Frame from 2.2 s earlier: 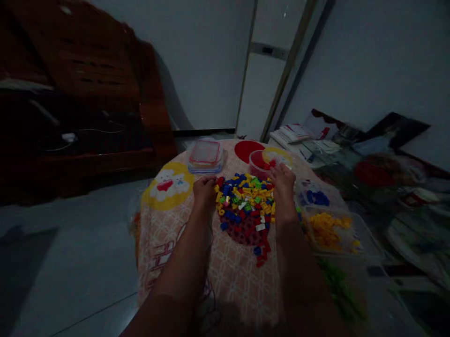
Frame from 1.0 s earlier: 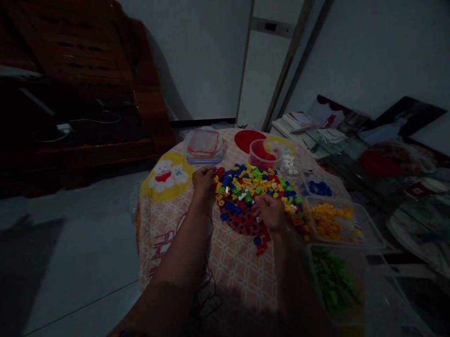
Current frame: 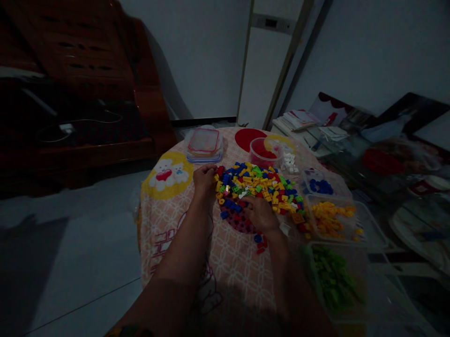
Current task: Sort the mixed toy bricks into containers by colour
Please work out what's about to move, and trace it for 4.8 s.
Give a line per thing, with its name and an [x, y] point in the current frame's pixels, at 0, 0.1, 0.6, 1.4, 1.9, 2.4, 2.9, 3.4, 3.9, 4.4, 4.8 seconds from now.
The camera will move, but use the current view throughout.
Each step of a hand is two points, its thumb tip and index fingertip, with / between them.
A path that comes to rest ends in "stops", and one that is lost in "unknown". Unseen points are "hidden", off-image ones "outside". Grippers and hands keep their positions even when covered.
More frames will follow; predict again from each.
white rectangular brick: [261, 216] [261, 216] [261, 216] [261, 216] [258, 215] [250, 216] stops
right hand: [246, 209]/[238, 202] [244, 211]/[238, 201] [243, 201]/[241, 199] [266, 177]/[263, 174] [259, 216]/[255, 214] [257, 213]/[255, 209] [255, 212]/[257, 208] [255, 209]/[255, 213] [273, 157]/[268, 158] [247, 208]/[249, 212] [249, 207]/[247, 211]

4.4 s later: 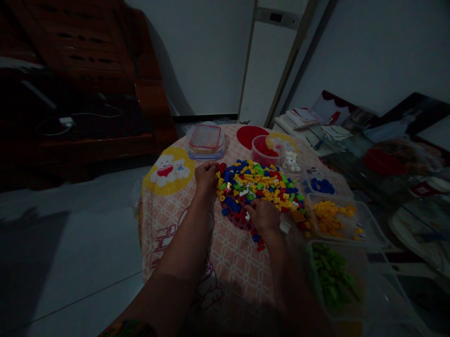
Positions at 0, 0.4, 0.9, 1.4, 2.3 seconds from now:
right hand: [248, 206]/[249, 210] [250, 205]/[247, 209] [271, 155]/[273, 151] [261, 203]/[258, 205] [264, 229]/[263, 232]

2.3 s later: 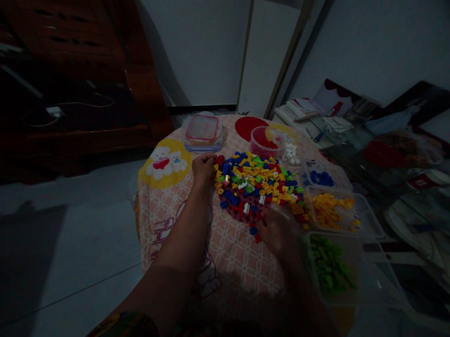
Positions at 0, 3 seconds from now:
right hand: [262, 221]/[262, 224] [268, 196]/[262, 193]

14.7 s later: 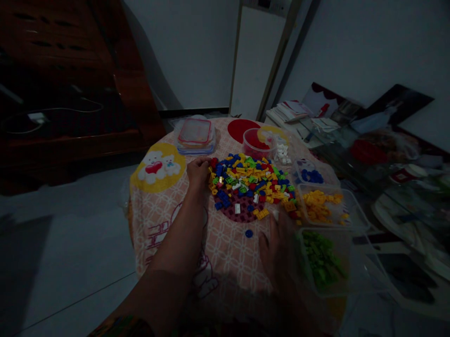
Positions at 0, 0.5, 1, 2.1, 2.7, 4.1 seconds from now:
right hand: [264, 232]/[268, 212] [283, 238]/[282, 219] [298, 256]/[294, 241] [263, 214]/[256, 209] [286, 210]/[280, 206] [252, 235]/[249, 229]

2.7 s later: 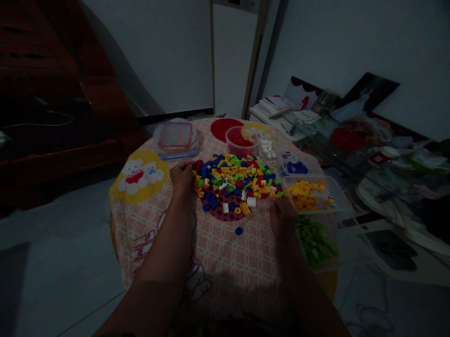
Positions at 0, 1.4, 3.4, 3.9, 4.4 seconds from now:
right hand: [273, 203]/[267, 201] [242, 232]/[239, 227] [248, 183]/[243, 182] [249, 178]/[250, 183] [294, 164]/[298, 160]

